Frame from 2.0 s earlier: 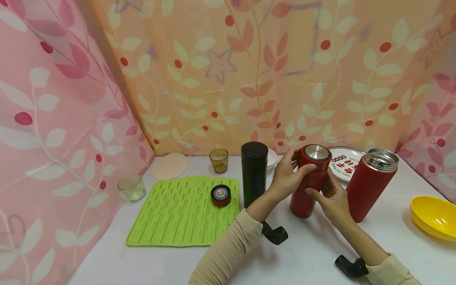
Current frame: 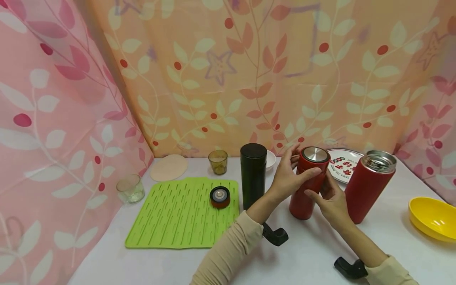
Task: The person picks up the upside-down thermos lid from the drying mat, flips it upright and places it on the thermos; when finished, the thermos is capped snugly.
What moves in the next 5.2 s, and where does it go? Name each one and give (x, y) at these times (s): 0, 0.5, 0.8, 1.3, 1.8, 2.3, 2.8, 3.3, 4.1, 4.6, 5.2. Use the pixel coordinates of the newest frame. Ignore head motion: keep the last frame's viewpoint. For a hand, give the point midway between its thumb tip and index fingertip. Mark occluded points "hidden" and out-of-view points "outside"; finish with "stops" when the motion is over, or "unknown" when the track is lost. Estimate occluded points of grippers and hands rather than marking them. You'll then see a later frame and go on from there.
red thermos lid with steel top and black inside: (219, 197) (219, 197) (219, 197) (219, 197) (219, 197) (219, 197) (219, 197) (219, 197) (219, 196) (215, 185) (238, 176)
left hand: (310, 155) (311, 157) (311, 155) (312, 158) (311, 157) (310, 157) (301, 170) (266, 206) (221, 195) (217, 186) (239, 179)
right hand: (316, 177) (315, 177) (315, 177) (316, 177) (315, 177) (316, 177) (315, 177) (316, 177) (316, 178) (323, 175) (305, 185)

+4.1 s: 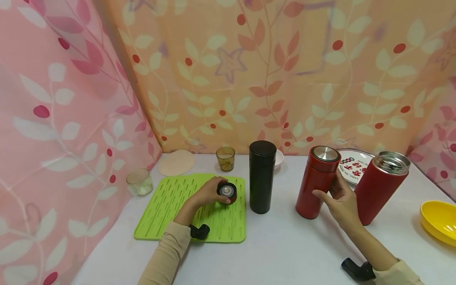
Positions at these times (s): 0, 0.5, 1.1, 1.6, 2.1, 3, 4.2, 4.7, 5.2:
red thermos lid with steel top and black inside: (227, 192) (222, 182) (248, 173) (277, 188) (280, 186) (287, 185) (280, 177) (322, 169) (397, 160)
left hand: (228, 191) (224, 182) (248, 176) (277, 191) (270, 179) (275, 185) (275, 178) (317, 168) (391, 158)
right hand: (325, 177) (333, 174) (315, 184) (291, 185) (292, 185) (296, 184) (393, 158) (399, 177) (392, 182)

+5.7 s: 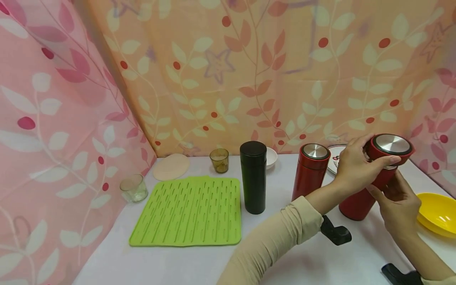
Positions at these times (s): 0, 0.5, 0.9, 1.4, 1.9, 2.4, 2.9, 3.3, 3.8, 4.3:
left hand: (390, 146) (388, 148) (384, 149) stops

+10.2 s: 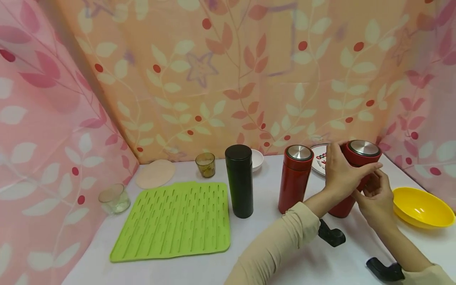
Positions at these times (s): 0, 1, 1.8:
left hand: (367, 151) (361, 153) (358, 150)

